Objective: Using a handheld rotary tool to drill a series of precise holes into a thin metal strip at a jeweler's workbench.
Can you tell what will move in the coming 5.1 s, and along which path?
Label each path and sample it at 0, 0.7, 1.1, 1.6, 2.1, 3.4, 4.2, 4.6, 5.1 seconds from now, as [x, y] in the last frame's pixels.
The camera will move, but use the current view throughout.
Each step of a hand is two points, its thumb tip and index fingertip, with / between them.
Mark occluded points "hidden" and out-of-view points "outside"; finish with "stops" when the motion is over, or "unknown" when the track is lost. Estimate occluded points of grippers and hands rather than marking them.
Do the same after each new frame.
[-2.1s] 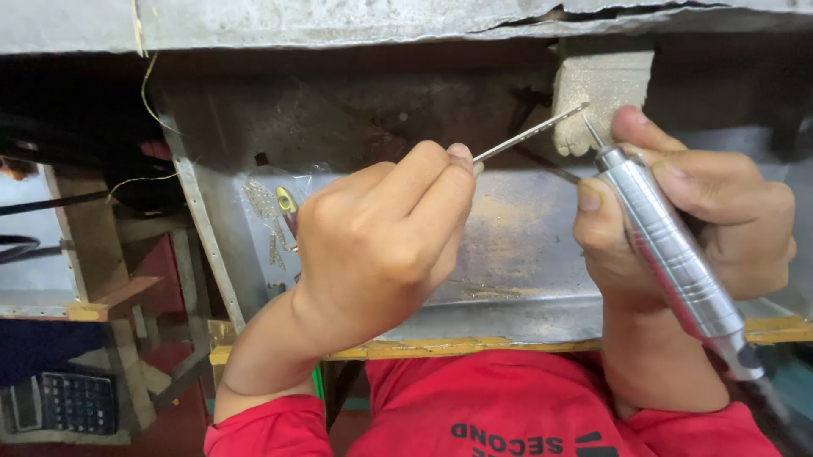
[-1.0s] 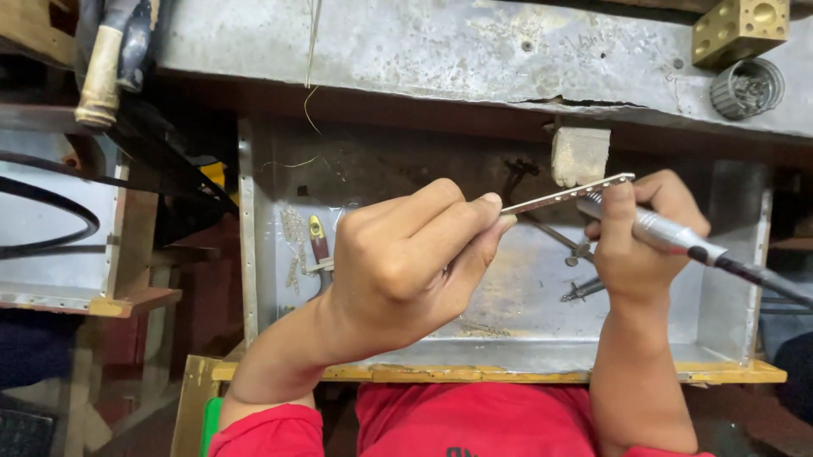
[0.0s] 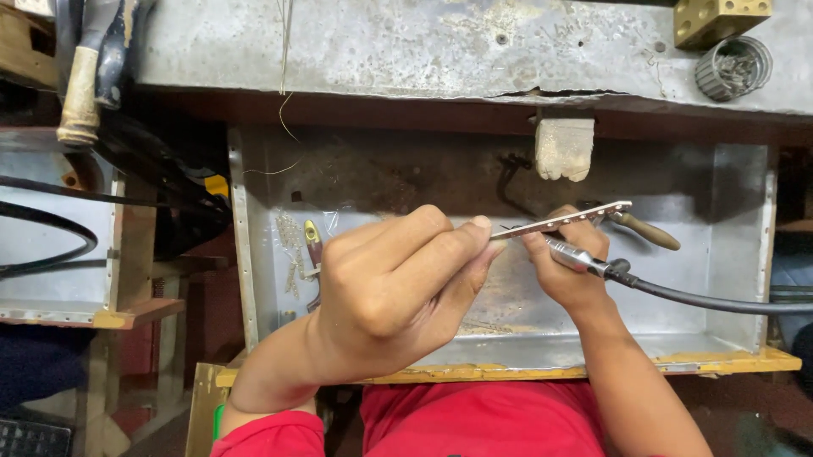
silver rotary tool handpiece: [572, 256] [563, 258] [559, 259] [556, 260] [563, 264] [565, 267] [670, 249] [628, 249] [619, 253]
thin drilled metal strip: [521, 230] [528, 228] [529, 228] [532, 229] [532, 220] [534, 205] [560, 178] [556, 169] [556, 171]
left hand: [489, 244]/[484, 236] [494, 243]/[491, 235] [500, 244]/[493, 235] [503, 242]/[495, 236] [503, 238]/[503, 214] [491, 219]/[485, 204] [571, 190]/[559, 196] [565, 188]/[562, 199] [560, 187]/[563, 200]
right hand: [525, 229]/[538, 235] [517, 234]/[529, 238] [512, 238]/[523, 240] [512, 240]/[523, 248] [513, 240]/[526, 242] [530, 245]/[537, 242] [608, 232]/[651, 202] [570, 224]/[623, 197] [571, 225]/[622, 207]

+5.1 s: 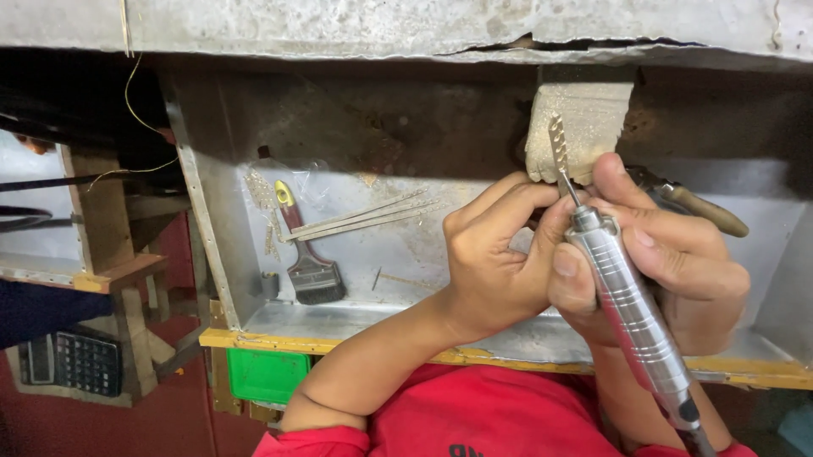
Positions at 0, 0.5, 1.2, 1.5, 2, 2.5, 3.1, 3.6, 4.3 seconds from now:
silver rotary tool handpiece: [631, 308] [630, 305] [642, 323] [623, 317] [626, 317] [609, 318] [608, 318] [607, 315] [614, 316]
thin drilled metal strip: [561, 170] [563, 170] [540, 187] [546, 179] [543, 176] stops
left hand: [562, 199]/[568, 212] [561, 197]/[566, 213] [525, 201]/[535, 198] [524, 198]/[535, 183] [529, 200]/[541, 186] [529, 200]/[543, 194] stops
right hand: [573, 250]/[652, 241] [566, 246]/[651, 241] [578, 270]/[664, 254] [559, 266]/[635, 252] [561, 264]/[628, 243] [542, 259]/[599, 241] [547, 252]/[592, 251] [550, 252]/[607, 246] [563, 246]/[608, 249]

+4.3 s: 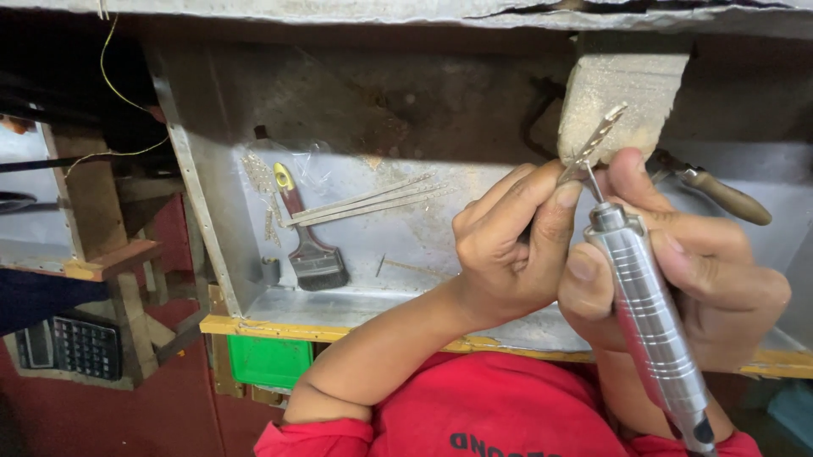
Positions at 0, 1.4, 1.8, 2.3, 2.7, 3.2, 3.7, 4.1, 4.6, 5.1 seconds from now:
right hand: [592, 238]/[644, 242] [574, 244]/[625, 245] [574, 236]/[609, 254] [574, 244]/[635, 238] [573, 244]/[634, 243] [575, 243]/[641, 239] [577, 252]/[687, 259] [585, 247]/[694, 245] [583, 242]/[683, 238] [582, 240]/[652, 230]

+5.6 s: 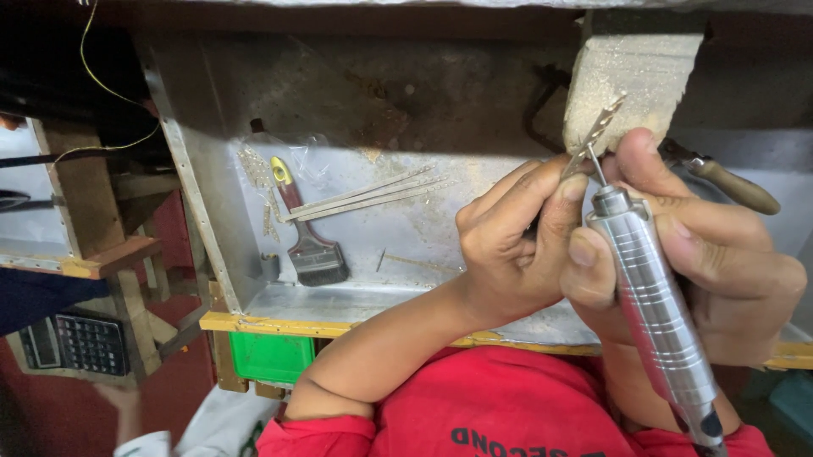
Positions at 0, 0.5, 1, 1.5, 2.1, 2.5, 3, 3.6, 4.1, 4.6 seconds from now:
silver rotary tool handpiece: [654, 302] [653, 300] [668, 309] [682, 301] [670, 274] [661, 262] stops
thin drilled metal strip: [582, 151] [581, 150] [582, 152] [530, 132] [540, 117] stops
left hand: [571, 185]/[591, 175] [571, 183]/[589, 172] [567, 183]/[587, 165] [497, 170]/[512, 141] [489, 147]/[503, 137] [477, 149]/[500, 138] [468, 156]/[503, 124] [468, 160]/[504, 124] [469, 162]/[501, 126] [471, 157]/[499, 141]
right hand: [584, 235]/[677, 227] [584, 237]/[695, 230] [604, 233]/[705, 233] [602, 245]/[717, 234] [577, 205]/[677, 188] [580, 197]/[684, 188] [584, 205]/[686, 198] stops

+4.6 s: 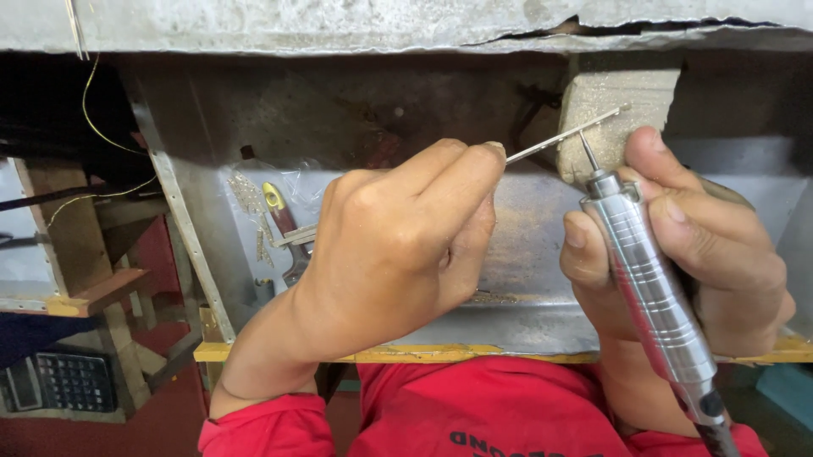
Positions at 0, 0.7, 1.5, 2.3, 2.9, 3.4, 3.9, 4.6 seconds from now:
silver rotary tool handpiece: [649, 282] [650, 282] [659, 280] [658, 281] [662, 280] [662, 279] [662, 277] [687, 289]
thin drilled metal strip: [530, 151] [529, 151] [530, 149] [528, 149] [532, 148] [514, 157] [512, 155] [428, 167]
left hand: [463, 189]/[490, 172] [461, 192]/[488, 165] [468, 180]/[484, 185] [458, 186]/[466, 202] [460, 184]/[475, 194] [437, 193]/[446, 213] [435, 195]/[450, 207] [395, 184]/[393, 191]
right hand: [572, 224]/[668, 220] [575, 228]/[677, 225] [590, 216]/[698, 217] [586, 215]/[686, 214] [587, 217]/[695, 216] [587, 212]/[690, 215] [582, 210]/[682, 208] [630, 229]/[705, 211]

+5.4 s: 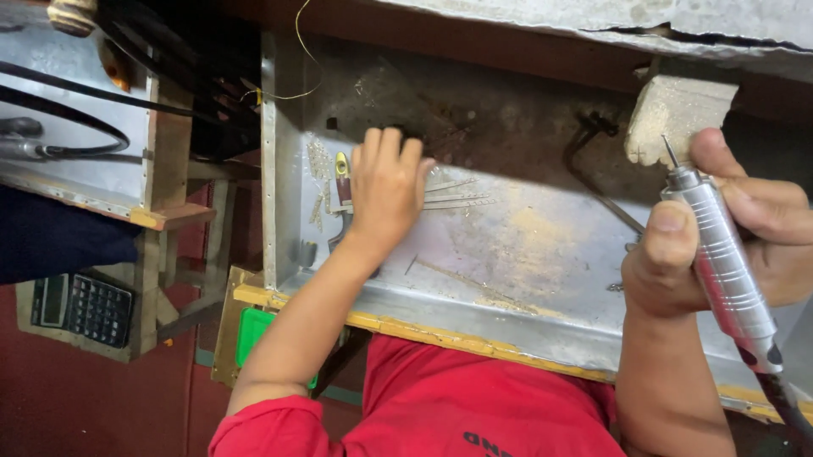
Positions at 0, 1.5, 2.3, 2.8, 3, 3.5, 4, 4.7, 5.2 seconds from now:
silver rotary tool handpiece: [722, 260] [756, 267] [704, 255] [693, 264] [695, 259] [697, 257] [699, 264] [702, 255] [703, 259]
thin drilled metal strip: [429, 189] [471, 113] stops
thin drilled metal strip: hidden [581, 143] [646, 109] [647, 112] [649, 110] [649, 114] stops
left hand: [431, 160]/[413, 158] [556, 158]/[550, 156] [625, 116]/[616, 134] [616, 123]/[619, 127] [612, 124]/[625, 125] [603, 128]/[620, 132] stops
right hand: [679, 206]/[741, 199] [715, 211]/[775, 213] [648, 200]/[737, 204] [628, 222]/[726, 206] [632, 213]/[731, 210] [641, 207]/[733, 206] [644, 213]/[736, 201] [652, 205]/[732, 199] [644, 206]/[736, 193]

